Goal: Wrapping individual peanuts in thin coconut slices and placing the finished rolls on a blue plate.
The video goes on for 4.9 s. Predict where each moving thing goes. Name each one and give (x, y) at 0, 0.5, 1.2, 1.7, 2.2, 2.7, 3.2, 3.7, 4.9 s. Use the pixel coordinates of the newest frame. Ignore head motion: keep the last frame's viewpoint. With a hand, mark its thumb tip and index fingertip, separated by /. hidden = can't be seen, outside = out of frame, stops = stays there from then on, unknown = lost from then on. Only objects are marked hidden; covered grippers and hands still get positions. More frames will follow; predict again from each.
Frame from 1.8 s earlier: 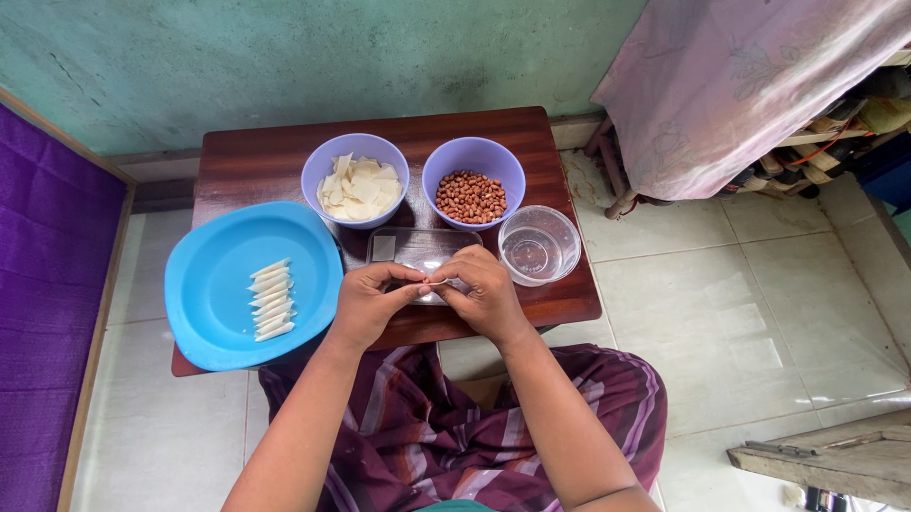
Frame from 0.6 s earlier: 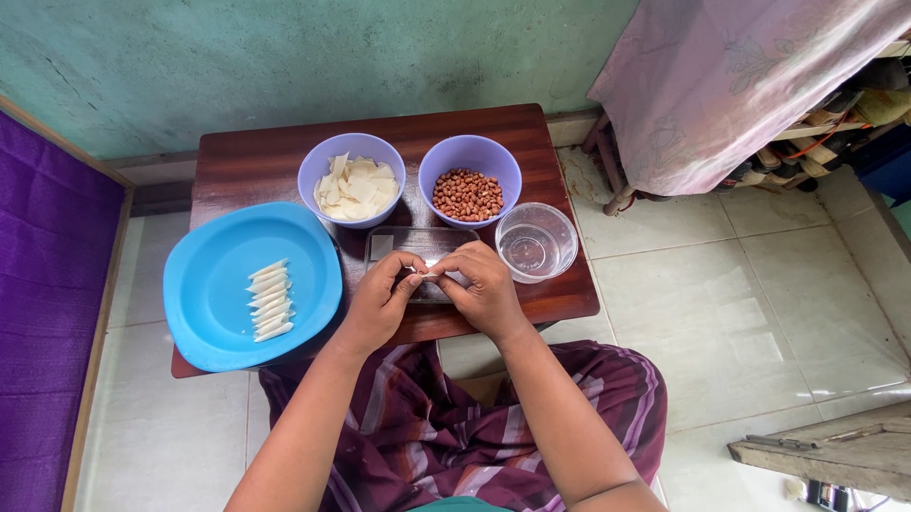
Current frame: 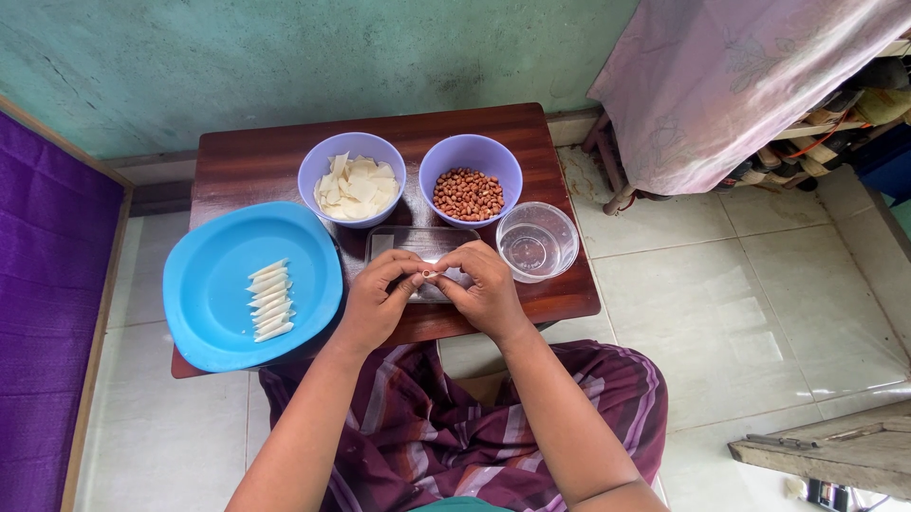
left hand: (426, 276)/(433, 274) (434, 294)/(431, 280) (432, 285)/(433, 273) (433, 285)/(437, 253) (433, 285)/(433, 249) (430, 277)/(427, 274) (425, 274)/(427, 274) (431, 282)/(429, 279) (432, 286)/(426, 278)

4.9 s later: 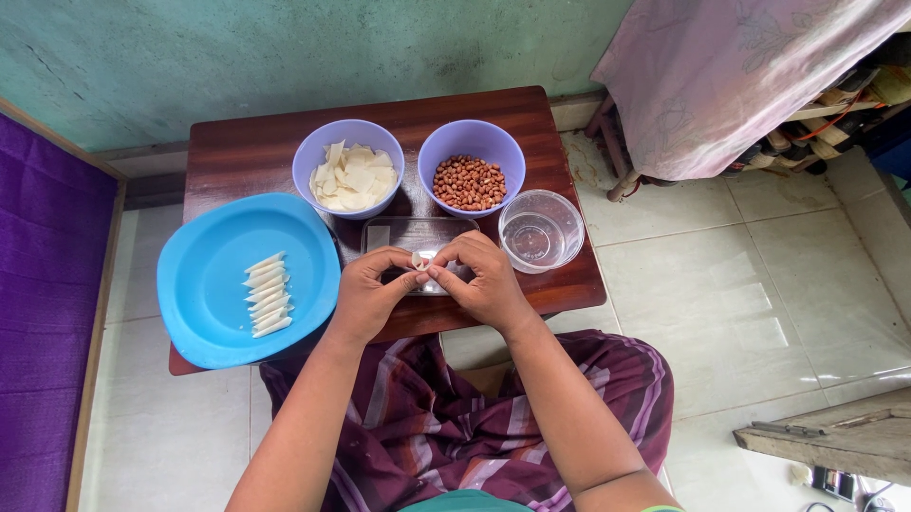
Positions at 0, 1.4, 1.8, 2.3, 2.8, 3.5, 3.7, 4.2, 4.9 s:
left hand: (430, 277)/(424, 270) (429, 278)/(438, 260) (427, 275)/(433, 246) (431, 288)/(429, 275) stops
right hand: (429, 267)/(437, 271) (425, 272)/(441, 269) (427, 268)/(437, 265) (426, 279)/(439, 274) (421, 280)/(431, 252) (418, 281)/(420, 246) (421, 278)/(422, 260) (423, 280)/(426, 275) (422, 281)/(426, 275)

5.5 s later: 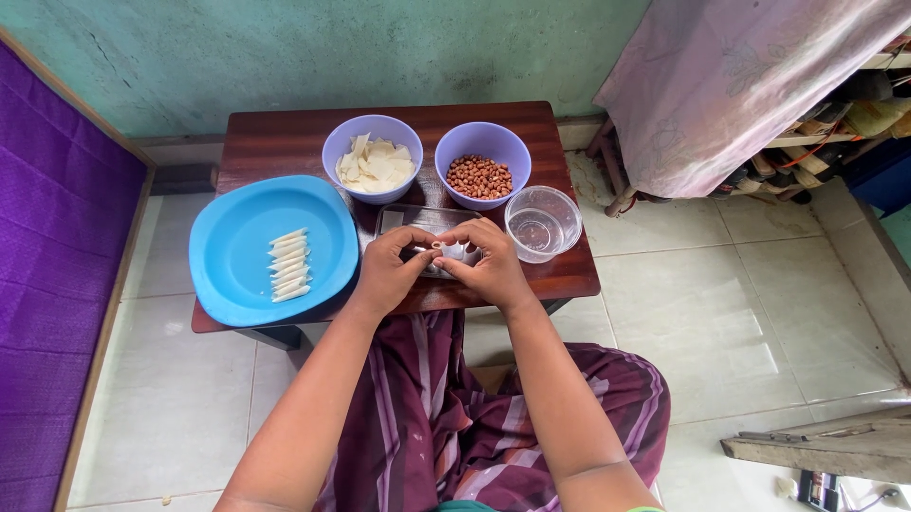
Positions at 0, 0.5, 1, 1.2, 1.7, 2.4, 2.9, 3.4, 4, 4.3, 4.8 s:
right hand: (433, 261)/(440, 242) (438, 257)/(442, 239) (443, 250)/(442, 239) stops

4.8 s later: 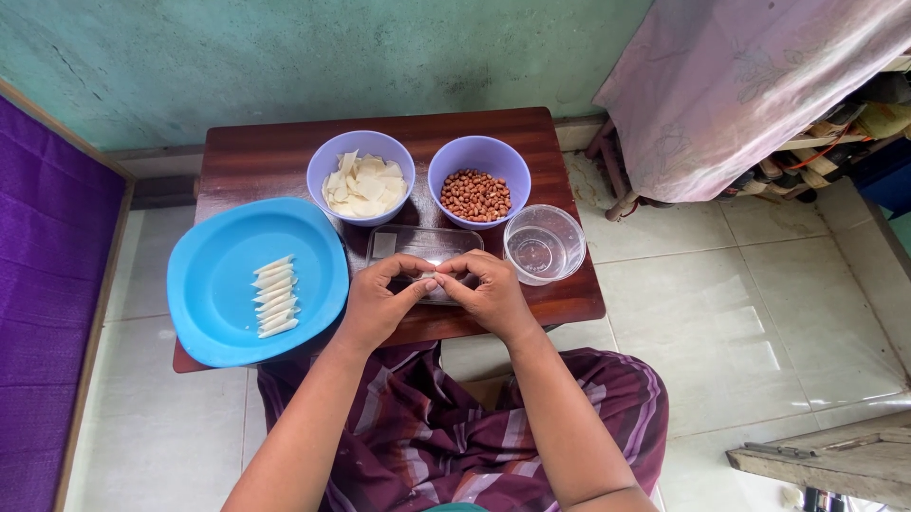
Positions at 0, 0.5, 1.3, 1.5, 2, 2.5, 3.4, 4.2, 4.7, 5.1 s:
left hand: (438, 285)/(436, 272) (437, 288)/(434, 271) (438, 291)/(435, 275) (438, 291)/(434, 276) (432, 282)/(427, 271) (429, 277)/(422, 269) (436, 288)/(422, 269) (435, 287)/(419, 258) stops

